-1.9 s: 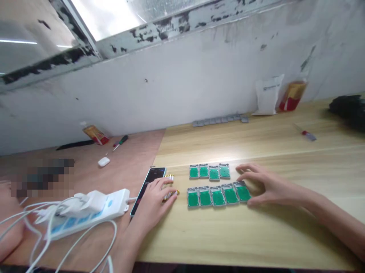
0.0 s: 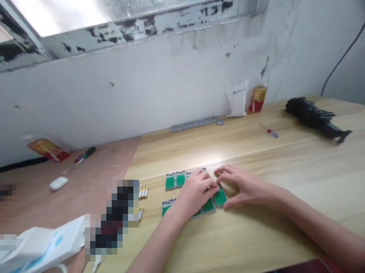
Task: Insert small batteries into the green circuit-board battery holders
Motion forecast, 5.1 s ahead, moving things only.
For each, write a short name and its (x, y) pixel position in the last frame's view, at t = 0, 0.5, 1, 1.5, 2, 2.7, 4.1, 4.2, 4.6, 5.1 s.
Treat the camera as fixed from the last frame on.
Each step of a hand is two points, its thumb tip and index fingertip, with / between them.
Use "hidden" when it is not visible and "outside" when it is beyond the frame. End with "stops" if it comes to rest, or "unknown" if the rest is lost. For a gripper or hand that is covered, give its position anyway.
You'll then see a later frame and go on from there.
small white and yellow battery: hidden hidden hidden hidden (144, 218) (199, 194) hidden hidden hidden hidden
small white and yellow battery: hidden hidden hidden hidden hidden hidden (138, 218) (139, 215) (156, 209) (189, 203)
left hand: (219, 190)/(217, 191) (214, 192)/(218, 188) (214, 191)/(216, 193) (174, 197)/(177, 191) (143, 222)/(144, 218) (201, 197)/(203, 197) (139, 220)/(139, 215) (139, 220)/(139, 215) (154, 213)/(154, 211) (189, 205)/(191, 207)
right hand: (225, 212)/(217, 189) (225, 213)/(213, 189) (224, 214)/(214, 191) (224, 209)/(215, 187) (209, 221)/(200, 196) (210, 218)/(205, 194) (193, 226)/(191, 203) (193, 227)/(190, 202) (196, 227)/(192, 201) (195, 229)/(193, 205)

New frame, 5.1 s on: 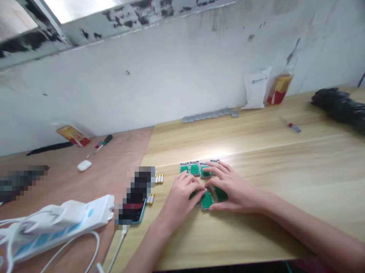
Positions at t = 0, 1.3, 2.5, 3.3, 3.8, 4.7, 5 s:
small white and yellow battery: hidden (163, 198) (192, 192) hidden hidden hidden hidden
small white and yellow battery: hidden hidden hidden (150, 205) (169, 199) (176, 196) (179, 194)
left hand: (204, 191)/(206, 193) (162, 201)/(165, 200) (174, 201)/(177, 191) (152, 206)/(153, 202) (164, 200)/(171, 198) (174, 200)/(176, 199) (177, 195)/(179, 197)
right hand: (210, 213)/(208, 191) (195, 218)/(195, 194) (198, 214)/(196, 192) (182, 218)/(183, 195) stops

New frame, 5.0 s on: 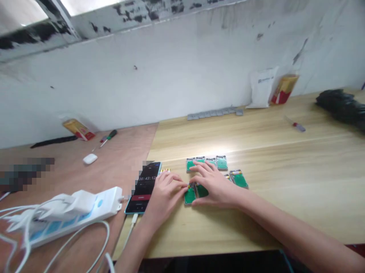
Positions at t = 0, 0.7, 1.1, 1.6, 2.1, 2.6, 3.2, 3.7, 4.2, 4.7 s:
green circuit-board battery holder: (222, 163) (222, 163) (222, 163) (218, 167) (213, 168) (213, 168) (212, 166) stops
small white and yellow battery: (168, 174) (168, 174) (168, 174) (170, 173) (181, 160) (200, 153) (209, 155) (207, 154) (206, 154) (210, 157)
left hand: (185, 188)/(187, 189) (190, 188)/(190, 190) (169, 185)/(170, 179) (171, 173)/(170, 174) (181, 165)/(182, 158) (202, 154)/(198, 153) (210, 156)/(208, 154) (207, 154)/(210, 152) (207, 156)/(210, 154) (210, 158)/(211, 158)
right hand: (192, 208)/(190, 187) (192, 209)/(189, 188) (212, 176)/(210, 163) (219, 174)/(217, 161) (221, 167)/(216, 157) (225, 148)/(216, 150) (216, 174)/(211, 161) (218, 172)/(213, 159) stops

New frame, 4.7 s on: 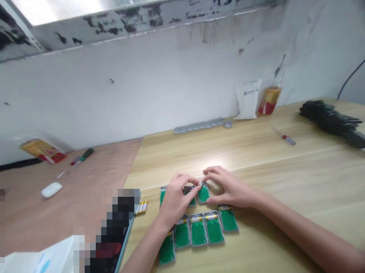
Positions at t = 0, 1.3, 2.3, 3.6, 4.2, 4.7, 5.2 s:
green circuit-board battery holder: (190, 195) (190, 195) (190, 195) (190, 195) (186, 204) (190, 201) (190, 198)
small white and yellow battery: (145, 206) (145, 206) (145, 206) (145, 206) (147, 205) (166, 196) (179, 186)
left hand: (199, 187)/(200, 186) (201, 188)/(203, 189) (203, 188)/(203, 193) (144, 191)/(144, 187) (149, 209)/(152, 206) (166, 199)/(166, 195) (181, 186)/(181, 186)
right hand: (208, 204)/(204, 185) (208, 206)/(202, 186) (208, 209)/(199, 188) (208, 209)/(204, 189) (192, 210)/(189, 188) (195, 209)/(191, 190) (195, 207)/(192, 188)

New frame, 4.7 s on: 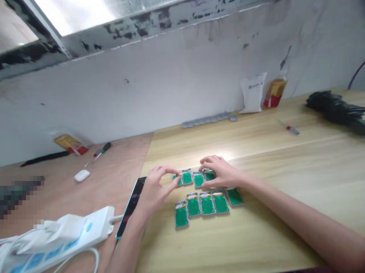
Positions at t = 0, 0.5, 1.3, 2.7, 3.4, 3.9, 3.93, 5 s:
green circuit-board battery holder: (187, 177) (187, 177) (187, 177) (187, 178) (192, 182) stops
small white and yellow battery: (179, 175) (189, 169) (200, 171) hidden hidden hidden hidden hidden
small white and yellow battery: (158, 187) (158, 187) (158, 187) (160, 187) (180, 175) (190, 175) stops
left hand: (179, 177)/(178, 174) (190, 168)/(190, 169) (200, 172)/(199, 170) (160, 189)/(160, 187) (181, 176)/(183, 174) (190, 176)/(192, 175) stops
right hand: (203, 188)/(199, 173) (203, 186)/(200, 172) (203, 186)/(199, 171) (188, 186)/(187, 171) (194, 190)/(192, 175) stops

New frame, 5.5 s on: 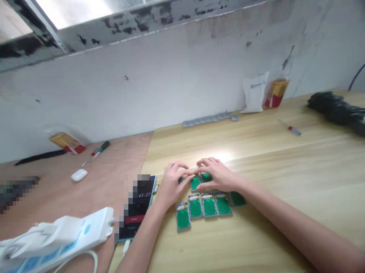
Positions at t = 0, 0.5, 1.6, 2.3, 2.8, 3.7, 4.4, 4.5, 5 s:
green circuit-board battery holder: (183, 218) (183, 218) (183, 218) (183, 218) (183, 218) (181, 212) stops
green circuit-board battery holder: (195, 183) (196, 184) (202, 179) stops
green circuit-board battery holder: (180, 180) hidden (190, 188) (190, 187) (191, 186) (190, 183) stops
small white and yellow battery: (182, 207) (182, 207) (182, 207) (182, 207) (182, 207) (176, 220) (174, 214) (173, 213) (172, 209)
small white and yellow battery: (193, 174) (196, 174) hidden hidden hidden (201, 171) stops
small white and yellow battery: (157, 188) (157, 188) (168, 185) (187, 180) (190, 177) hidden hidden hidden hidden
left hand: (193, 176)/(195, 176) (197, 175)/(198, 178) (169, 188)/(171, 184) (187, 180)/(188, 178) (189, 178)/(191, 180) (170, 224)/(177, 218) (170, 221)/(180, 218) (174, 222)/(181, 217) (155, 223)/(162, 216)
right hand: (197, 190)/(193, 174) (198, 190)/(194, 174) (195, 196)/(193, 181) (193, 196)/(192, 179) (193, 196)/(193, 179) (180, 227)/(183, 213) (187, 215)/(187, 215) (188, 214)/(186, 214) (185, 220)/(181, 208)

